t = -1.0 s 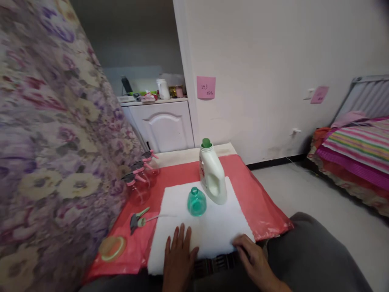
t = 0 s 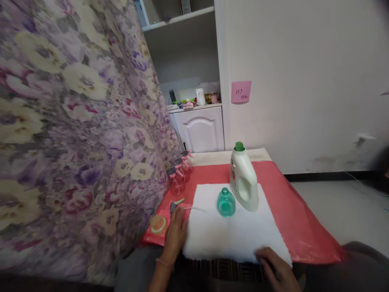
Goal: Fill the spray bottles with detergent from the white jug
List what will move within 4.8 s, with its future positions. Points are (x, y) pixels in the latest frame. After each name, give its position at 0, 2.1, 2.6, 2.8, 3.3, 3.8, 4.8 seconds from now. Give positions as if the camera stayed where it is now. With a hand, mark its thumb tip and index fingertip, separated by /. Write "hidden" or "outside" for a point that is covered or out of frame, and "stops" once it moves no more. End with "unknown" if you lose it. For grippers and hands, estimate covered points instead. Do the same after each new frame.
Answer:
green translucent spray bottle: (226, 204) (226, 204) (226, 204) (226, 204) (224, 202) (228, 203) (243, 217)
grey and green trigger spray head: (174, 207) hidden hidden hidden (205, 213) (206, 215) (197, 197)
white detergent jug with green spout: (244, 178) (239, 176) (231, 172) stops
right hand: (262, 261)/(257, 258) (242, 180)/(240, 176) (232, 177)/(233, 173) (244, 186)/(245, 182) (225, 214)/(228, 189) (228, 214)/(230, 191) (246, 230)/(247, 203)

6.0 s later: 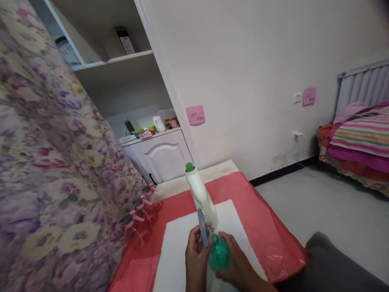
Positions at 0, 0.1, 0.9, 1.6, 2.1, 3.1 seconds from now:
grey and green trigger spray head: (204, 229) (207, 233) (212, 231) stops
left hand: (213, 237)/(206, 228) (215, 240)/(209, 232) (219, 240)/(214, 231) stops

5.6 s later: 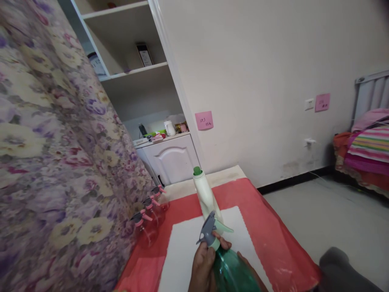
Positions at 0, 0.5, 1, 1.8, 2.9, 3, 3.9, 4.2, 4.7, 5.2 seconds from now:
green translucent spray bottle: hidden (228, 264) (216, 262) (222, 264) (224, 266) (225, 267) (220, 268) (224, 271) (229, 280) (223, 273)
grey and green trigger spray head: (210, 230) (197, 229) (186, 229) (193, 234) (196, 237) (197, 237) (196, 238) (199, 238) (204, 240) (204, 239)
left hand: (213, 246)/(218, 238) (204, 242)/(206, 235) (194, 242)/(195, 234) (199, 247)/(200, 237) (206, 249)/(205, 237) (207, 250)/(206, 237) (210, 248)/(209, 239) (214, 249)/(212, 242) (216, 253)/(217, 246) (213, 252)/(216, 245)

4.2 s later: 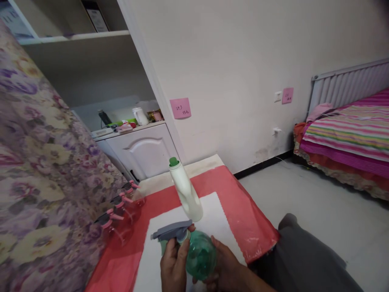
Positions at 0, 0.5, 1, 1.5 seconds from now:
green translucent spray bottle: (201, 256) (205, 263) (199, 258) (193, 253)
grey and green trigger spray head: (173, 232) (179, 232) (178, 232) (184, 227)
right hand: (210, 233)/(196, 264) (210, 237)/(203, 273) unknown

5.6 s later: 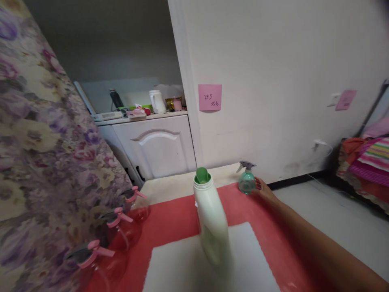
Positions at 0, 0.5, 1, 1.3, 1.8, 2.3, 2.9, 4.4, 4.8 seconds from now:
white towel: (210, 274) (210, 274) (210, 274) (211, 289) (205, 287) outside stops

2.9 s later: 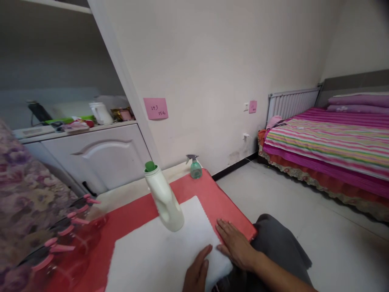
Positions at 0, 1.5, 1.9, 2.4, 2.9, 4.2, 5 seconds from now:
left hand: (207, 263)/(212, 249) (180, 271)/(174, 255) stops
right hand: (219, 246)/(217, 225) (208, 232)/(213, 214) (208, 224)/(214, 208) (201, 224)/(207, 209) (214, 211)/(222, 199) (188, 250)/(194, 225) (219, 210)/(228, 198)

